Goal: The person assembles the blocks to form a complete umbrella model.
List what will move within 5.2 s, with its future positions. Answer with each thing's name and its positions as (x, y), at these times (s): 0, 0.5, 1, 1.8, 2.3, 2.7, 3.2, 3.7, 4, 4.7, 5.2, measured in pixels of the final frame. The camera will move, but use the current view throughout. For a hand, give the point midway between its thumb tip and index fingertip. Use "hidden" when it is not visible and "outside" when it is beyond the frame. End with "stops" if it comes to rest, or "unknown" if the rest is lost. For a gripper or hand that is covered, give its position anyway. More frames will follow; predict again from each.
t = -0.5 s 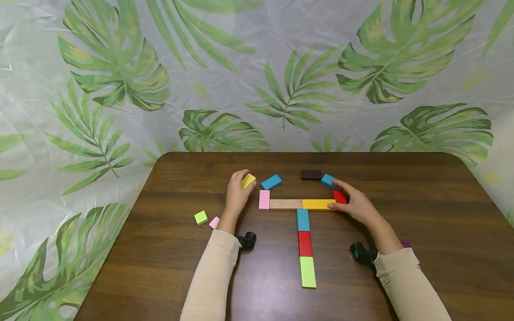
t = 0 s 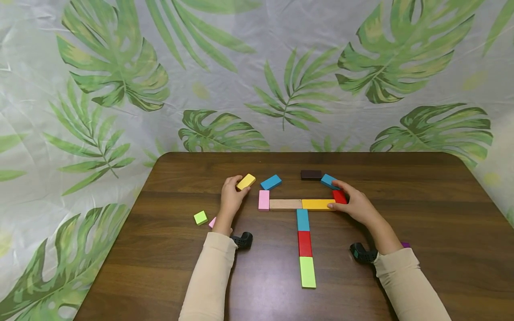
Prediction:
yellow rectangular block: (246, 182) (246, 182) (251, 173) (274, 169) (284, 171) (289, 172) (291, 174) stops
left hand: (250, 182) (250, 181) (254, 173) (276, 169) (286, 171) (291, 172) stops

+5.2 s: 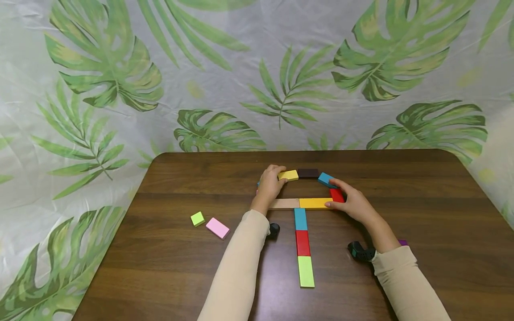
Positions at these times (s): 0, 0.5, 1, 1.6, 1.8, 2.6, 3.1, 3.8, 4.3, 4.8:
purple rectangular block: (403, 243) (403, 243) (403, 243) (403, 243) (403, 243) (403, 243) (403, 243) (390, 250) stops
left hand: (290, 173) (282, 165) (263, 163) (234, 182) (227, 190) (222, 219) (223, 227) stops
right hand: (330, 191) (330, 190) (334, 184) (356, 190) (366, 197) (389, 226) (400, 236) (395, 241) stops

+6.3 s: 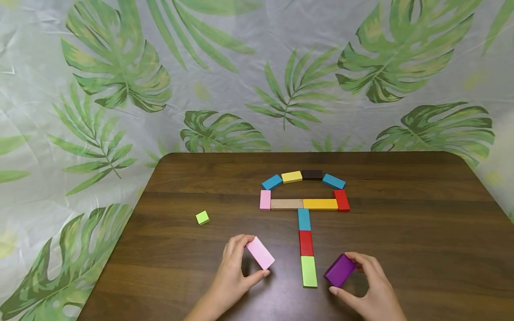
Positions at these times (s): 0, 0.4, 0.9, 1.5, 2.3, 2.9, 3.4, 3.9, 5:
pink rectangular block: (260, 253) (269, 265) (276, 278) (277, 281) (276, 281) (276, 281) (276, 282) (279, 286) (280, 289)
purple rectangular block: (340, 270) (325, 285) (315, 299) (310, 307) (306, 307) stops
left hand: (265, 254) (274, 265) (280, 278) (280, 281) (279, 275) (279, 275) (280, 276) (283, 280) (284, 281)
right hand: (340, 270) (324, 285) (316, 298) (310, 305) (307, 304) (305, 298) (304, 293) stops

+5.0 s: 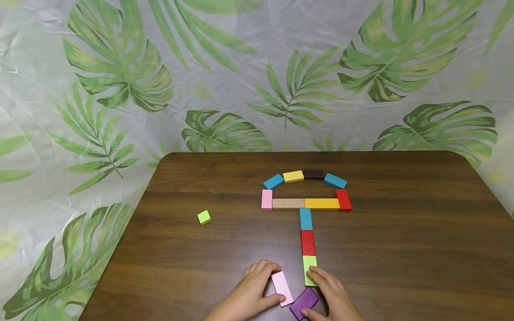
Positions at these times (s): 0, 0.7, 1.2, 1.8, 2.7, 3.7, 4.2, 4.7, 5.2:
small lime green square block: (204, 217) (204, 217) (204, 217) (204, 217) (204, 217) (212, 212) (231, 215) (252, 227) (265, 240)
left hand: (286, 281) (257, 242) (236, 224) (218, 216) (209, 215) (218, 212) (236, 214) (257, 228) (271, 239)

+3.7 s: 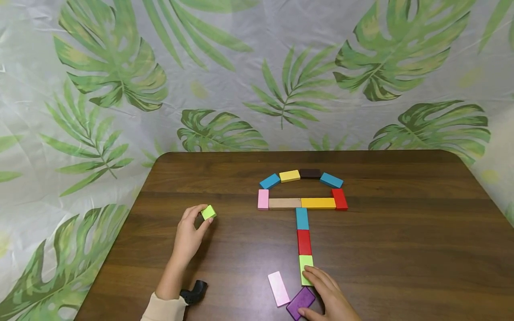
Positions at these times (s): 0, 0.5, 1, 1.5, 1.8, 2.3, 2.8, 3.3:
small lime green square block: (208, 212) (227, 215) (248, 227) (261, 240) (265, 244) (268, 253) (269, 255) (271, 259)
left hand: (215, 212) (232, 215) (254, 228) (267, 239) (270, 243) (274, 249) (275, 252) (277, 255)

